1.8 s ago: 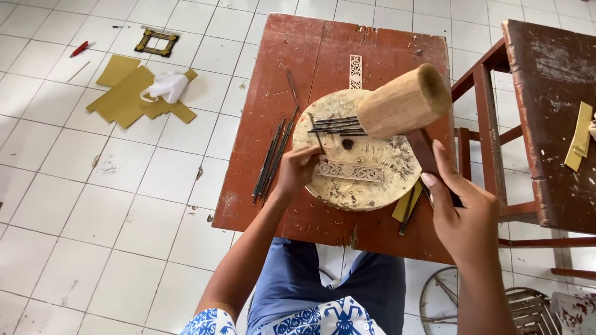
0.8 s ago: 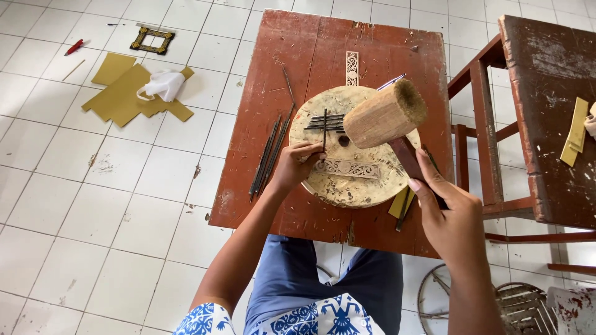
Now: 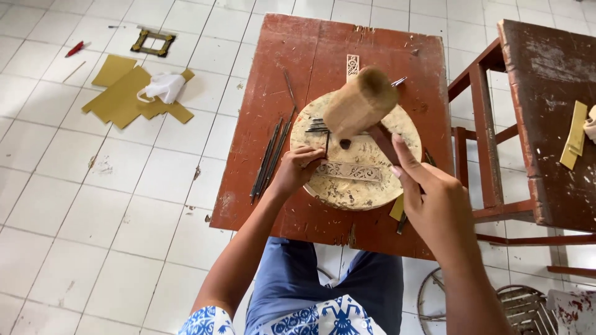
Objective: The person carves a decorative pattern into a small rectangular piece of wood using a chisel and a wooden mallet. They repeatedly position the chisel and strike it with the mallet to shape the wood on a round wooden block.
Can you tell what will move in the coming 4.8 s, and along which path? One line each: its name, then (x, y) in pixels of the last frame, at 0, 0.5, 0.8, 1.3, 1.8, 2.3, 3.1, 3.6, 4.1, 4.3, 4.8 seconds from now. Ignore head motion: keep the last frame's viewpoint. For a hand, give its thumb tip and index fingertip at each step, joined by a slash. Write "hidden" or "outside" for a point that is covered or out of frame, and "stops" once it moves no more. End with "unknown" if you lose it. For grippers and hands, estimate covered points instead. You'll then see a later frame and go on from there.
wooden mallet: (365, 112) (397, 125) (418, 135) (426, 143) (419, 144) (406, 133) (349, 111) (433, 114) (435, 143) (438, 150) (450, 160)
thin dark metal chisel: (328, 141) (346, 146) (317, 123) (318, 123) (318, 125) (322, 127) (329, 145) (311, 119) (317, 109) (347, 131) (356, 140)
left hand: (325, 161)/(328, 155) (330, 155)/(336, 153) (320, 151)/(322, 145) (323, 154)/(324, 149) (323, 154)/(324, 149) (323, 155)/(325, 149) (319, 158)/(329, 154) (322, 144)/(325, 140) (322, 139)/(324, 136) (321, 138)/(329, 134) (330, 124)/(337, 128)
right hand: (396, 175)/(397, 138) (424, 186)/(426, 159) (431, 199)/(444, 169) (438, 207)/(451, 176) (434, 206)/(446, 176) (422, 194)/(431, 165) (389, 168)/(386, 132) (443, 188)/(461, 155) (443, 207)/(458, 177) (447, 211)/(460, 183) (456, 221)/(470, 194)

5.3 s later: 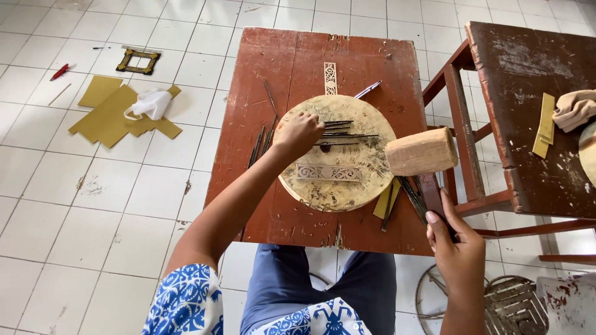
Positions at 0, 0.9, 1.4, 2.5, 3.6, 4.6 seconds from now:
wooden mallet: (423, 162) (434, 184) (423, 221) (425, 223) (428, 229) (497, 246)
left hand: (309, 133)/(316, 128) (306, 134)/(310, 138) (304, 141)/(309, 138) (293, 120)/(295, 120) (260, 163)/(251, 159) (396, 242)/(397, 217)
right hand: (430, 218)/(443, 192) (432, 237)/(450, 214) (415, 268)/(431, 247) (418, 270)/(432, 247) (418, 274)/(434, 253) (470, 282)/(487, 263)

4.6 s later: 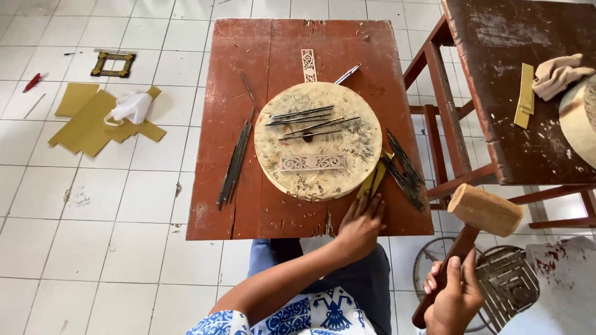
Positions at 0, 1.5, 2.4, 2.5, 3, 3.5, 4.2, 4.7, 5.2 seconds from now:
wooden mallet: (479, 221) (461, 219) (452, 217) (452, 217) (448, 214) (458, 217) (467, 220) stops
shiny silver chisel: hidden hidden (333, 182) (325, 178) (371, 196) hidden hidden (388, 198) (388, 198)
left hand: (384, 225)/(383, 201) (356, 215)/(357, 204) (348, 202)/(345, 202) (346, 201)/(342, 200) (349, 231)/(347, 232) (389, 218)/(402, 201) (401, 201)/(415, 185) (389, 197)/(398, 196) (394, 196)/(395, 198)
right hand: (454, 258)/(471, 238) (440, 257)/(456, 238) (435, 256)/(449, 237) (435, 255)/(449, 237) (432, 252)/(445, 234) (442, 254)/(453, 235) (451, 260)/(463, 242) stops

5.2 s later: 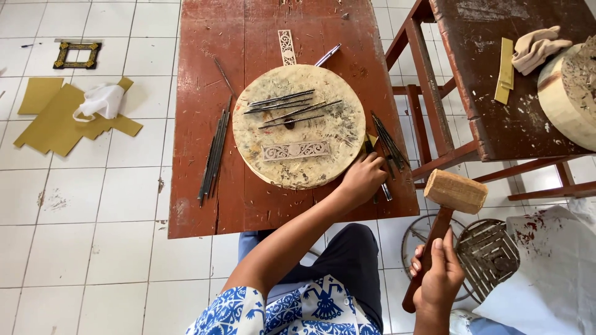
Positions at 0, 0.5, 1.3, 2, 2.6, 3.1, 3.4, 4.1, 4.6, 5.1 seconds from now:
wooden mallet: (452, 201) (461, 206) (454, 205) (443, 202) (433, 200) (433, 198) (433, 199) (440, 201) (437, 202) (430, 196)
thin dark metal chisel: hidden hidden hidden (301, 150) (246, 116) (249, 119) (252, 117) (379, 165) stops
left hand: (380, 178)/(381, 180) (399, 167)/(404, 165) (402, 189)/(405, 183) (318, 158)/(305, 140) (267, 134)/(260, 140) (267, 139)/(260, 144) (269, 139)/(262, 142) (361, 199)/(364, 198) (343, 166)/(350, 163) (265, 124)/(270, 108)
right hand: (437, 240)/(450, 223) (444, 245)/(459, 229) (440, 243)/(453, 228) (431, 239)/(441, 222) (424, 238)/(435, 223) (424, 236)/(434, 219) (424, 236)/(434, 220) (431, 239)/(442, 224) (431, 238)/(441, 225) (426, 232)/(436, 220)

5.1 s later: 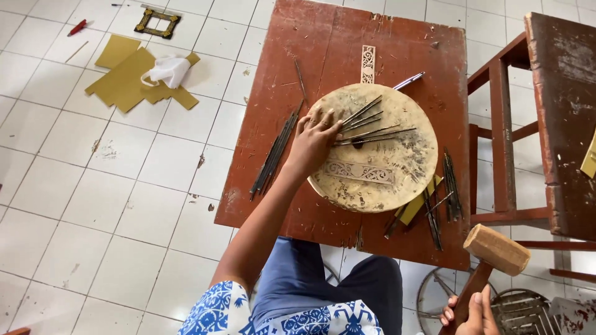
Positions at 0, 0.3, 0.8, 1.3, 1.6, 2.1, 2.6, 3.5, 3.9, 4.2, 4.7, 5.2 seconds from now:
wooden mallet: (492, 258) (495, 257) (488, 254) (490, 260) (492, 262) (499, 270) (495, 269) (494, 269) (490, 267) (492, 270) (493, 271) (487, 267)
thin dark metal chisel: hidden hidden hidden hidden (295, 118) (339, 133) (330, 127) (332, 128) (376, 141) (388, 150) (385, 144) (385, 144)
left hand: (333, 136)/(342, 122) (335, 129)/(335, 126) (264, 173)/(259, 171) (262, 169)/(264, 167) (311, 147)/(304, 138) (338, 156)/(338, 150) (335, 154)/(333, 145) (334, 154)/(333, 146) (339, 147)/(359, 144) (364, 143)/(370, 150) (292, 135)/(290, 131) (266, 182)/(261, 180)

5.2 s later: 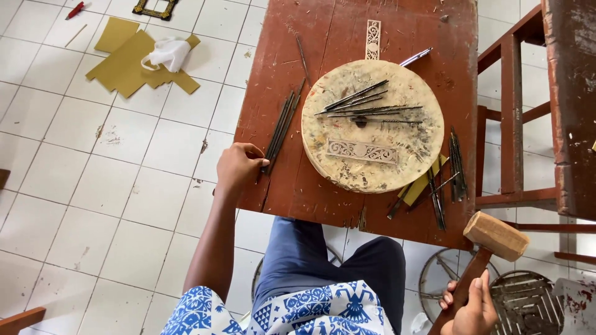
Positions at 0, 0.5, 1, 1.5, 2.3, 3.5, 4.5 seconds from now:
long flat dark chisel: hidden hidden (280, 137) (279, 136) (282, 111) (322, 82) (321, 87)
left hand: (267, 162)/(263, 160) (257, 160)/(265, 158) (262, 163)/(264, 159) (256, 170)/(251, 165) (312, 155)/(310, 157) (335, 134)/(331, 133) (335, 136)/(332, 134)

